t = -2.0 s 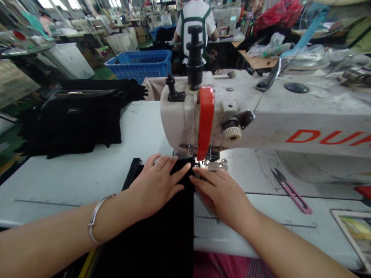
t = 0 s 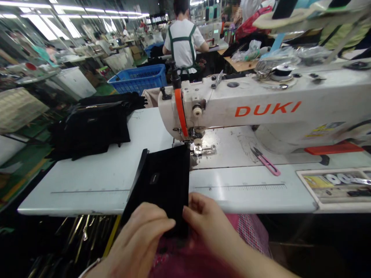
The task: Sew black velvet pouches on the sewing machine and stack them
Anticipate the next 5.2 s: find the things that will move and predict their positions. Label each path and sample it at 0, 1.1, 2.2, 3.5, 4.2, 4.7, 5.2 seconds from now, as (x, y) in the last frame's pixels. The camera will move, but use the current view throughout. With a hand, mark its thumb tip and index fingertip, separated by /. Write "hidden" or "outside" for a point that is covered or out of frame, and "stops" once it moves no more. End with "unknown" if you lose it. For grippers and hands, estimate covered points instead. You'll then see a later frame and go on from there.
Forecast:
black velvet zipper pouch: (159, 189) (162, 193) (165, 160) (165, 130) (163, 129) (159, 187) (159, 188)
left hand: (154, 230)/(173, 225) (177, 242)/(187, 242) (181, 201)/(191, 199) (185, 151)/(188, 153) unknown
right hand: (176, 206)/(180, 209) (200, 238)/(192, 236) (192, 194)/(189, 195) (197, 167)/(189, 157) (195, 165)/(189, 159) (194, 166)/(187, 160) (194, 167)/(190, 168)

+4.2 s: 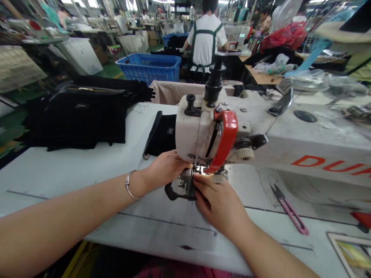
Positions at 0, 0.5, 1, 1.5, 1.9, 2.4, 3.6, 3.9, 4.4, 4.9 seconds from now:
black velvet zipper pouch: (168, 137) (149, 218) (149, 218) (150, 200) (150, 199) (158, 174) (161, 158) (161, 156) (162, 155) (163, 150)
right hand: (200, 192)/(193, 182) (198, 194)/(191, 184) (199, 196)/(192, 195) (214, 238)/(201, 245) (213, 229)/(195, 223) (207, 206)/(192, 198) (204, 188)/(204, 187) (206, 187)/(204, 189) (201, 187)/(195, 185) (205, 182)/(197, 178)

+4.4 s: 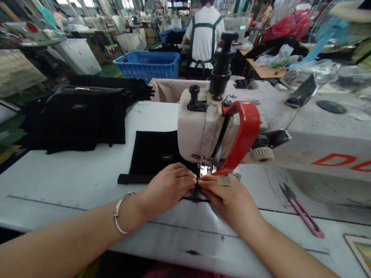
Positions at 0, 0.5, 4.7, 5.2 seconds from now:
left hand: (196, 184)/(198, 185) (196, 172)/(197, 175) (94, 141)/(100, 131) (92, 137)/(99, 126)
right hand: (205, 188)/(199, 186) (209, 181)/(201, 177) unknown

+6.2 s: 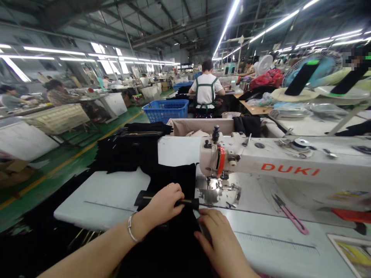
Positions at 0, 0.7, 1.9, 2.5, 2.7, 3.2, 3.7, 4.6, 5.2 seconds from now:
black velvet zipper pouch: (168, 212) (165, 229) (171, 235) (150, 242) (144, 239) (179, 202) (178, 195) stops
left hand: (183, 207)/(183, 203) (173, 210)/(174, 203) (174, 212)/(175, 210) (173, 204)/(170, 204) (181, 199)/(177, 201) (205, 181)/(206, 180) (202, 190)/(209, 186) (200, 192)/(209, 187) (193, 229)/(212, 211)
right hand: (201, 232)/(197, 223) (200, 220)/(195, 221) (192, 222)/(188, 212) (189, 235)/(176, 224) (190, 241)/(174, 229) (212, 207)/(203, 202) (213, 207)/(204, 199) (211, 208)/(203, 202) (239, 203)/(224, 195)

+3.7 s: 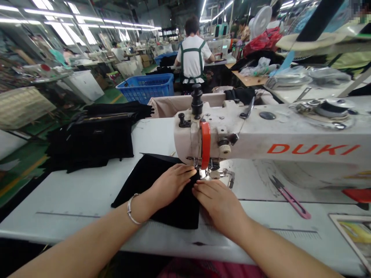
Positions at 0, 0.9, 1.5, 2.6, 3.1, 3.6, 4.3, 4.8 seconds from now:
left hand: (189, 180)/(197, 174) (186, 183)/(197, 175) (178, 230)/(199, 207) (181, 223)/(197, 214) (170, 223)/(192, 210) (183, 228)/(202, 214) (189, 232)/(207, 217) (198, 200)/(203, 188)
right hand: (202, 199)/(191, 192) (200, 202)/(189, 195) (232, 191)/(215, 183) (206, 238)/(205, 246) (205, 240)/(201, 241) (206, 241)/(203, 247) (210, 239)/(206, 244) (206, 238)/(200, 236)

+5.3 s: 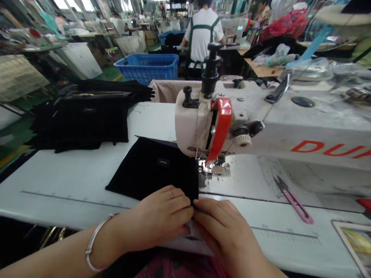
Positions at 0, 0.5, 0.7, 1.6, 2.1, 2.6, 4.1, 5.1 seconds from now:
black velvet zipper pouch: (158, 173) (159, 171) (159, 170) (159, 172) (158, 172) (160, 158) (147, 193) (166, 211)
left hand: (191, 219)/(195, 210) (181, 205)/(193, 203) (178, 203)/(192, 202) (181, 218)/(195, 214) (183, 215)/(194, 217) (187, 190)/(195, 192) unknown
right hand: (200, 224)/(194, 218) (203, 231)/(195, 222) (197, 232)/(191, 222) (202, 232)/(194, 224) (202, 232)/(192, 219) (202, 206)/(194, 196) (205, 182)/(199, 171) (208, 209)/(196, 201)

